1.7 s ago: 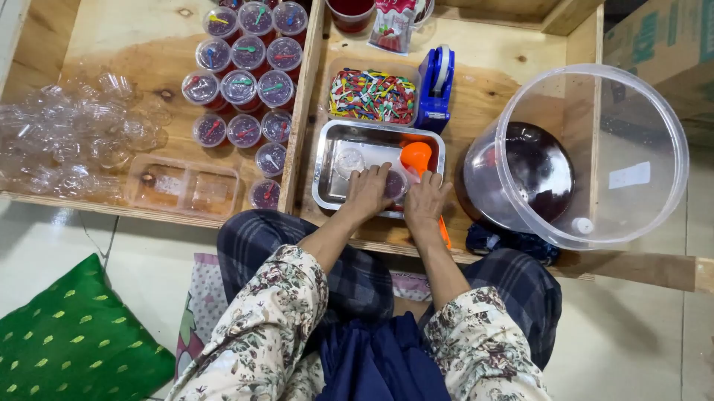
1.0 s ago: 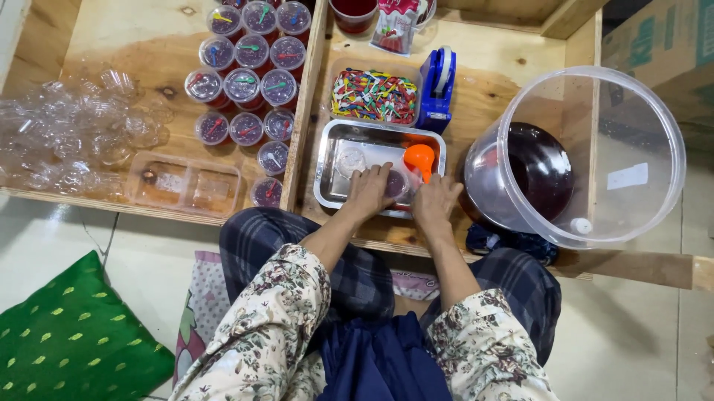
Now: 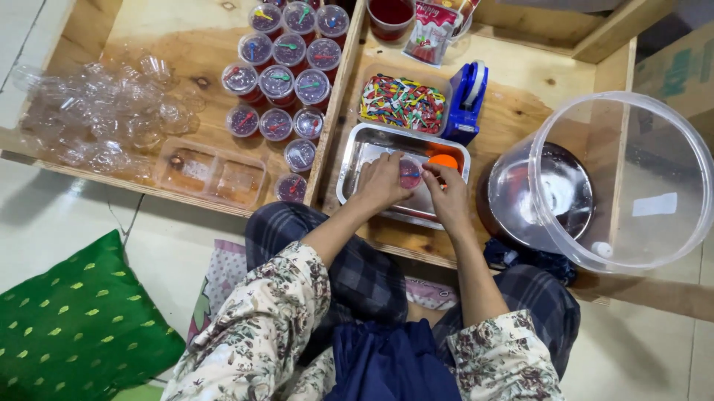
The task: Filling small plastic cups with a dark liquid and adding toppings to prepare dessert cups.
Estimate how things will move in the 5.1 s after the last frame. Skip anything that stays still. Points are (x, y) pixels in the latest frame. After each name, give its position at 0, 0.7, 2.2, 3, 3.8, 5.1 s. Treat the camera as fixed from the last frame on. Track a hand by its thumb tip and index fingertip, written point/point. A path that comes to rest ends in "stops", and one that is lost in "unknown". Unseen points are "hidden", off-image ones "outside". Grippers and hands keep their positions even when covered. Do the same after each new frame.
lidded cup of red dessert: (408, 173) (315, 124) (306, 114) stops
small clear plastic cup: (368, 163) hidden (383, 172) (435, 179) (416, 160) (409, 167)
orange plastic ladle: (444, 169) (444, 169) (444, 169) (444, 169) (448, 174) (528, 156)
left hand: (411, 191)/(400, 155) (325, 139)/(297, 108) (348, 113)/(330, 99) (436, 194)/(426, 168) (420, 181)/(410, 141) (414, 186)/(410, 149)
right hand: (424, 174)/(424, 166) (334, 161)/(331, 113) (377, 175)/(383, 155) (458, 182)/(453, 175) (450, 208)/(457, 196) (548, 152)/(541, 152)

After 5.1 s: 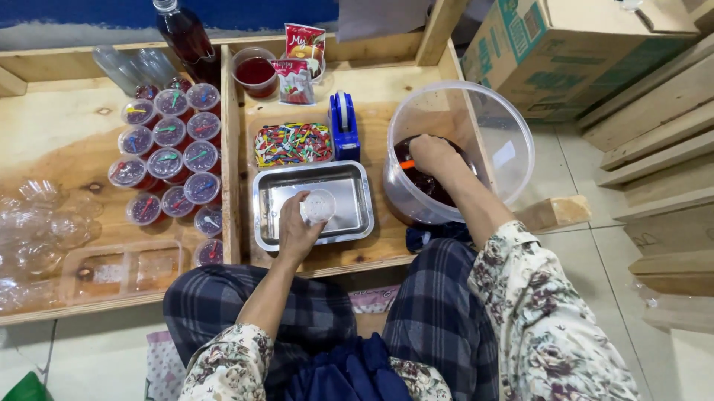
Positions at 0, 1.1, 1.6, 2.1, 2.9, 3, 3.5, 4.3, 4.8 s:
small clear plastic cup: (317, 208) (350, 220) stops
orange plastic ladle: (408, 165) (426, 159) (431, 190) (441, 158) (420, 158) (434, 154) (448, 203) (429, 183) (442, 166)
left hand: (325, 223)/(307, 193) (362, 233)/(337, 208) stops
right hand: (423, 156)/(419, 158) (443, 156)/(441, 155) (443, 184)/(444, 180) (458, 163)/(460, 160) (447, 153)/(445, 157) (458, 151)/(456, 154) (454, 194)/(454, 196) (448, 177)/(452, 176) (462, 164)/(464, 161)

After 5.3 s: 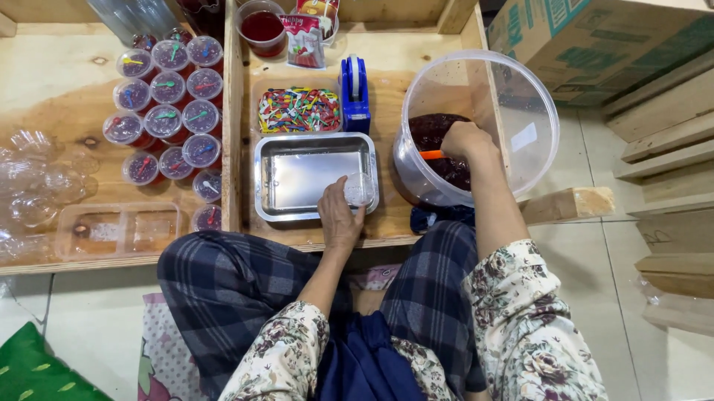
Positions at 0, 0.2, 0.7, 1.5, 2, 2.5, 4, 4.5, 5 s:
small clear plastic cup: (358, 190) (358, 190) (357, 191) (357, 192) (358, 192) (359, 192) (391, 145) (376, 143) (368, 148)
orange plastic ladle: (432, 155) (433, 141) (448, 147) (453, 149) (433, 159) (446, 158) (476, 124) (430, 146) (453, 146)
left hand: (364, 206)/(345, 177) (365, 206)/(345, 176) (363, 205)/(345, 176) (364, 207)/(344, 178) (365, 206)/(345, 179) (365, 207)/(345, 178) (406, 163)/(376, 127) (394, 154)/(362, 126) (384, 162)/(353, 135)
right hand: (450, 150)/(453, 150) (453, 142)/(454, 138) (465, 139)/(465, 143) (469, 142)/(469, 142) (447, 161)/(448, 159) (451, 166)/(446, 156) (562, 110)/(543, 111) (480, 155)/(470, 146) (476, 132)/(475, 127)

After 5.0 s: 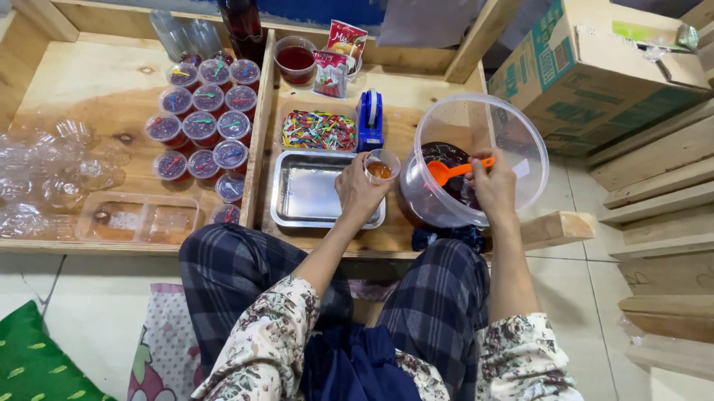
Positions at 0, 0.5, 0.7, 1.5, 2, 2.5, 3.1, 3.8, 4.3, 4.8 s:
small clear plastic cup: (380, 167) (383, 169) (387, 166) (378, 158) (377, 160) (378, 164) (390, 164) (378, 157) (349, 162) (327, 166)
orange plastic ladle: (455, 170) (469, 168) (483, 154) (410, 153) (483, 149) (449, 170) (483, 151) (440, 141) (382, 158) (341, 167)
left hand: (393, 180)/(368, 155) (395, 184)/(371, 156) (399, 182)/(375, 153) (392, 173)/(368, 145) (390, 176)/(365, 148) (389, 181)/(365, 152) (403, 180)/(378, 150) (397, 172)/(367, 143) (367, 176)/(342, 150) (343, 178)/(321, 157)
right hand: (476, 160)/(475, 156) (525, 160)/(527, 155) (552, 157)/(555, 147) (449, 174)/(441, 170) (541, 151)/(547, 146) (471, 158)/(465, 154) (553, 147)/(546, 137) (500, 136)/(496, 121) (417, 172)/(409, 162) (370, 205)/(360, 198)

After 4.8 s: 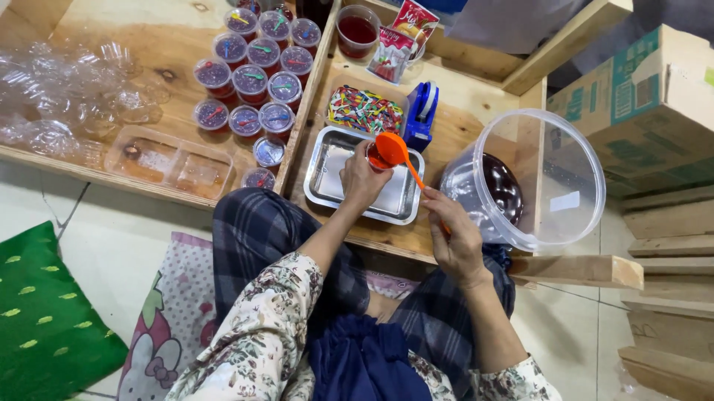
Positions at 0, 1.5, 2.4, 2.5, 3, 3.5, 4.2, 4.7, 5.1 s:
small clear plastic cup: (377, 156) (329, 150) (321, 154) stops
orange plastic ladle: (409, 167) (365, 162) (395, 188) (395, 189) (391, 179) (390, 176) (383, 182) stops
left hand: (389, 171)/(371, 144) (336, 163)/(317, 141) (374, 203)/(375, 182) (375, 201)/(378, 184) (372, 202)/(375, 194) (358, 204)/(361, 197) (160, 159)/(154, 144) (97, 134)/(43, 101) (116, 140)/(70, 89)
right hand: (431, 213)/(423, 203) (382, 190)/(376, 183) (385, 232)/(377, 218) (383, 237)/(382, 223) (378, 216)/(380, 203) (371, 213)/(371, 202) (232, 176)/(221, 171) (141, 125)/(132, 99) (104, 124)/(111, 77)

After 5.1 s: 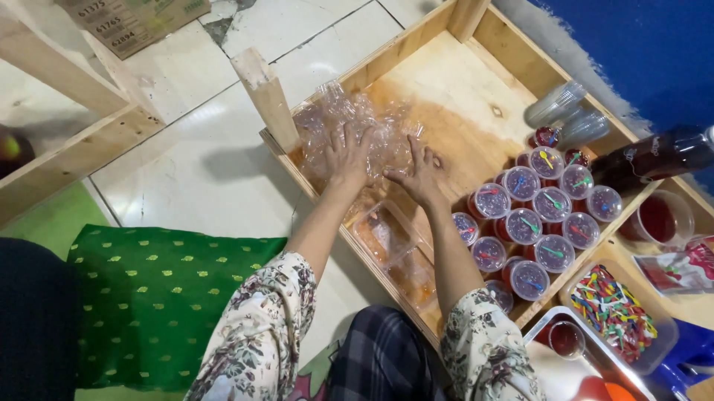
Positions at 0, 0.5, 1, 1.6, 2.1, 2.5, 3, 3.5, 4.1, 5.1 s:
orange plastic ladle: (617, 393) (617, 393) (617, 393) (617, 393) (617, 393) (617, 393) (617, 393) (617, 393) (617, 393) outside
bunch of empty clear cups: (382, 145) (380, 143) (382, 144) (382, 150) (404, 162) (480, 253) (535, 349) (515, 335) (518, 340) (501, 328)
left hand: (370, 183)/(370, 129) (380, 176)/(376, 123) (383, 165)/(376, 144) (376, 158)/(374, 151) (397, 182)/(397, 172) (469, 292)/(472, 274) (519, 381)/(523, 369) (508, 365)/(504, 357) (502, 368)/(500, 347) (538, 367)/(547, 365)
right hand: (379, 175)/(406, 136) (377, 164)/(394, 132) (382, 166)/(394, 133) (387, 159)/(396, 137) (415, 180)/(426, 151) (496, 296)/(517, 269) (541, 389)/(561, 369) (505, 377)/(531, 357) (515, 400)/(531, 382) outside

